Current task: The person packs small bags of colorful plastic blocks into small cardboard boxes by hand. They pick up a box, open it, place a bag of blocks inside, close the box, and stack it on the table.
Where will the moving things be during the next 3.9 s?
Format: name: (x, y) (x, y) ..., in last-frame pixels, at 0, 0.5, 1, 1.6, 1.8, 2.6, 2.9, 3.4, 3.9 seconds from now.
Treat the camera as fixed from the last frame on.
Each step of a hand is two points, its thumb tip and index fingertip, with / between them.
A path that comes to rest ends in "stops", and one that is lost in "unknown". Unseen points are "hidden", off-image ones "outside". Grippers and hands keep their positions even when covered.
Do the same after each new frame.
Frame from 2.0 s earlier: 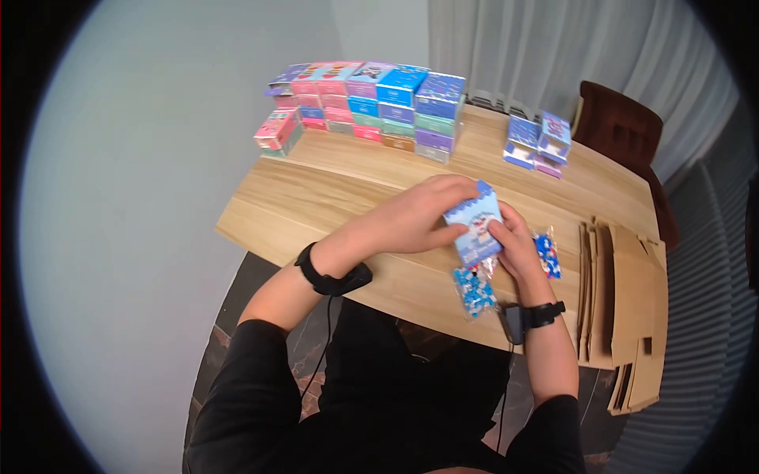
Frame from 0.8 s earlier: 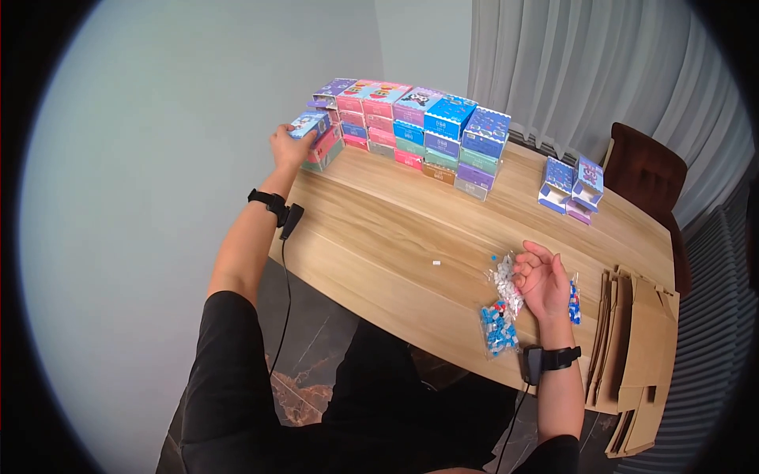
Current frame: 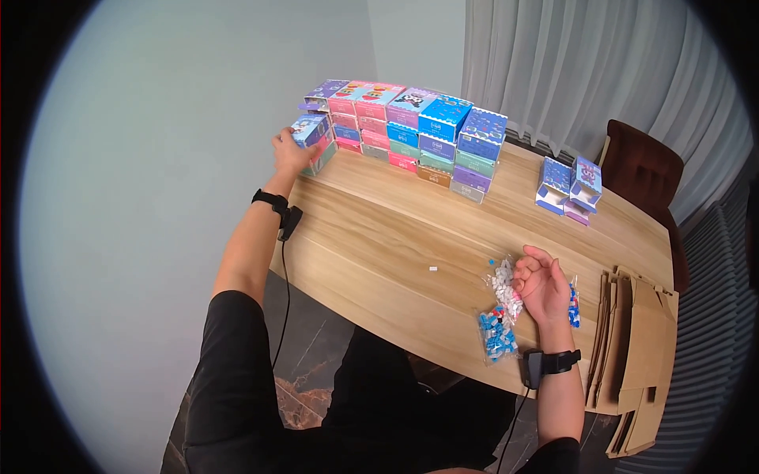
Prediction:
blue patterned box: (554, 185) (554, 185) (554, 185) (554, 185) (550, 179) (552, 188) (490, 258) (476, 230) (556, 255)
left hand: (315, 146)/(290, 129) (347, 155)/(345, 156) (433, 192)/(429, 202) (436, 194)/(428, 206) (437, 194)/(430, 205) (442, 198)/(444, 207) (448, 229)/(476, 213) (457, 237)/(477, 219) (469, 277)/(483, 266)
right hand: (557, 260)/(528, 248) (557, 261)/(531, 249) (564, 254)/(548, 240) (562, 197)/(563, 187) (559, 193)/(559, 189) (572, 187)/(570, 187) (531, 242)/(525, 237) (522, 231)/(537, 211) (586, 253)/(557, 233)

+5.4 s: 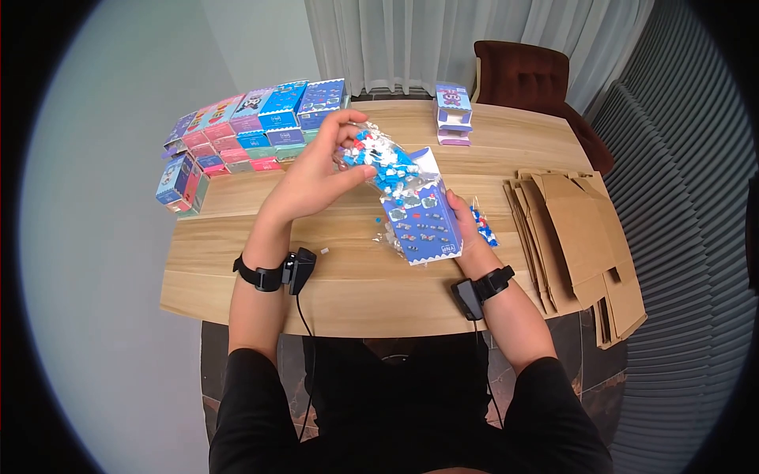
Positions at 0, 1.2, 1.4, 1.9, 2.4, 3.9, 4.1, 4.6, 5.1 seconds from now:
blue patterned box: (421, 217) (411, 224) (411, 228) (414, 221) (403, 224) (400, 230) (400, 233) (398, 240) (392, 249)
bag of light blue blocks: (382, 160) (381, 169) (396, 179) (416, 197) (412, 200) hidden hidden hidden hidden
left hand: (366, 170)/(364, 117) (370, 181)/(380, 142) (379, 190)/(389, 155) (376, 167)/(380, 152) (391, 191)/(387, 173) (391, 202)/(406, 191) (388, 205)/(416, 188) (386, 216)/(420, 205) (386, 226)/(400, 218)
right hand: (448, 190)/(405, 187) (442, 202)/(402, 202) (443, 203)/(404, 201) (449, 195)/(406, 194) (441, 200)/(405, 201) (439, 200)/(402, 200) (437, 201)/(399, 200) (435, 206)/(396, 209) (423, 218)/(391, 222)

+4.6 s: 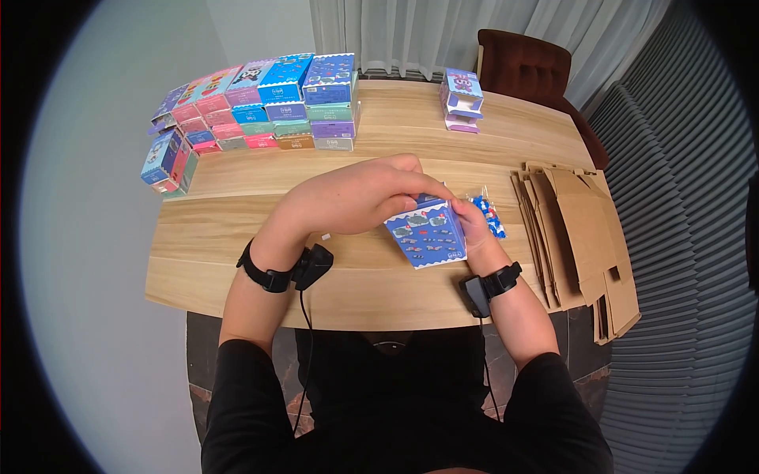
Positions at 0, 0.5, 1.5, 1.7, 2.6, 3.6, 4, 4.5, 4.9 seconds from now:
blue patterned box: (426, 232) (419, 242) (442, 228) (436, 235) (139, 151) (156, 143) (152, 151) stops
left hand: (409, 204)/(447, 194) (410, 216)/(424, 208) (433, 229)/(457, 183) (411, 266)/(446, 222) (145, 165)/(123, 168) (163, 162)/(132, 148) (235, 158)/(235, 153) (304, 158)/(305, 168) (305, 161)/(299, 173)
right hand: (455, 195)/(409, 195) (440, 206)/(402, 209) (462, 183)/(418, 189) (447, 184)/(409, 198) (458, 174)/(397, 201) (457, 176)/(398, 200) (461, 177)/(403, 201) (482, 169)/(445, 181) (458, 151)/(437, 149)

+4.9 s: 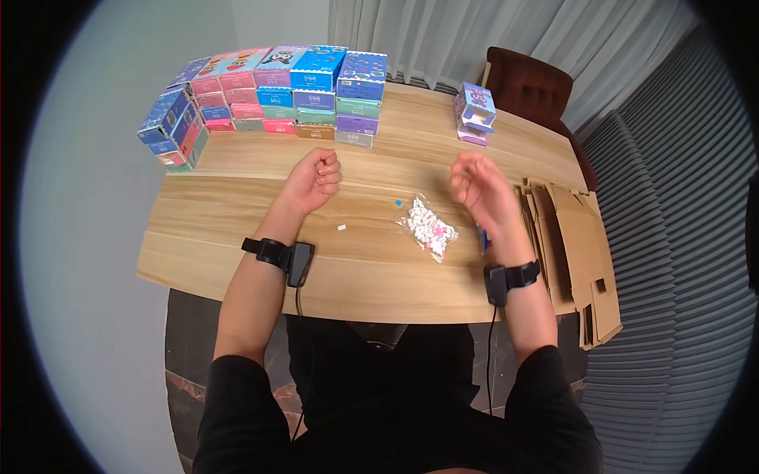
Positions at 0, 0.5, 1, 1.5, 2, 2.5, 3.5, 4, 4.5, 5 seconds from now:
blue box with purple cartoon character: (477, 105) (475, 102) (469, 106) (405, 189) (372, 187) (409, 192) (488, 193) (456, 210) (439, 222) (436, 224)
bag of white and pink blocks: (429, 229) (429, 229) (429, 229) (429, 229) (429, 229) (429, 229) (417, 236) (411, 135) (457, 185) (446, 187)
left hand: (330, 151)/(323, 162) (334, 152)/(323, 165) (338, 153)/(332, 166) (349, 157)/(369, 162) (352, 166)/(370, 167) (367, 190)/(377, 193) (410, 235)/(410, 218) (388, 146)/(381, 123) (424, 170)/(438, 157) (414, 174)/(428, 161)
right hand: (483, 160)/(465, 156) (484, 116)/(495, 93) (496, 109)/(499, 104) (445, 160)/(442, 151) (436, 164)/(437, 151) (430, 200)/(424, 162) (519, 181)/(471, 157) (486, 191)/(445, 178) (461, 198)/(433, 199) (456, 199)/(429, 200)

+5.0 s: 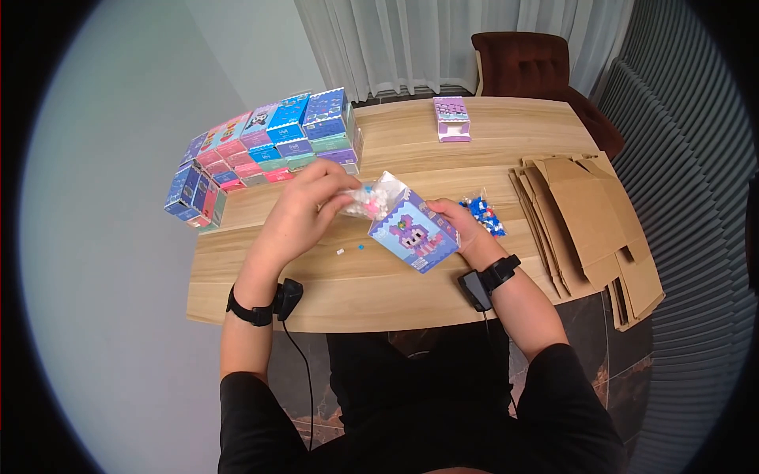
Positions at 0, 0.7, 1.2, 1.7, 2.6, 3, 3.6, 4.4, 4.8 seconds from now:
blue box with purple cartoon character: (414, 231) (412, 238) (414, 226) (416, 224) (412, 231) (412, 231) (413, 251) (267, 202) (235, 196)
bag of white and pink blocks: (369, 201) (384, 215) hidden hidden hidden hidden hidden hidden hidden
left hand: (346, 197)/(352, 183) (382, 220)/(391, 204) (375, 208)/(383, 203) (378, 201)/(385, 193) (376, 214)/(377, 206) (379, 209)/(378, 205) (390, 271)/(408, 241) (270, 218)/(251, 212) (240, 206)/(224, 202)

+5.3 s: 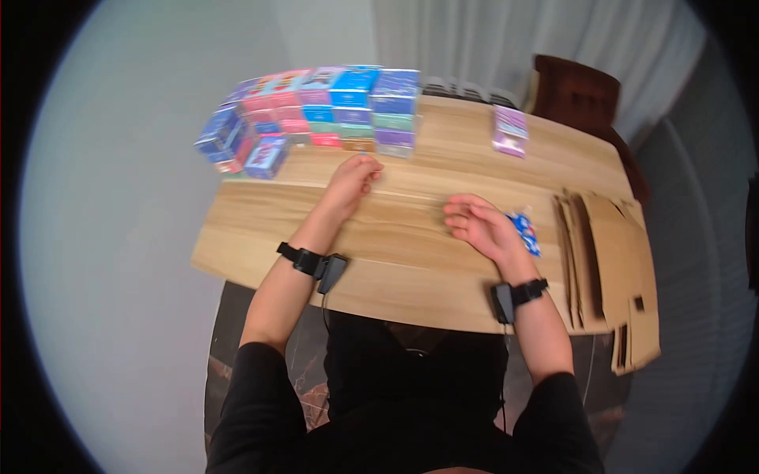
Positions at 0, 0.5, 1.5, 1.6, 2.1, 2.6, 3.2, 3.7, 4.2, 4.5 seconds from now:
small pink-purple box: (510, 130) (510, 130) (510, 130) (510, 130) (503, 132) (454, 210) (445, 212) (451, 211) (441, 217) (438, 220)
bag of dark blue, red and white blocks: (524, 233) (524, 233) (425, 211) (425, 211) (422, 212) (404, 176) hidden hidden hidden hidden
left hand: (372, 162)/(372, 165) (385, 169)/(381, 179) (405, 190)/(411, 183) (405, 190)/(411, 184) (403, 188)/(409, 183) (376, 163)/(389, 149) (437, 199)/(439, 174) (437, 219)/(451, 198) (428, 209)/(439, 175) (429, 214)/(437, 183)
right hand: (474, 207)/(453, 199) (511, 210)/(518, 198) (497, 141)/(511, 129) (516, 136)/(534, 131) (520, 141)/(523, 143) (475, 185)/(473, 190) (466, 183)/(459, 180) (476, 185)/(466, 178) (458, 195)/(443, 182) (450, 201)/(448, 174)

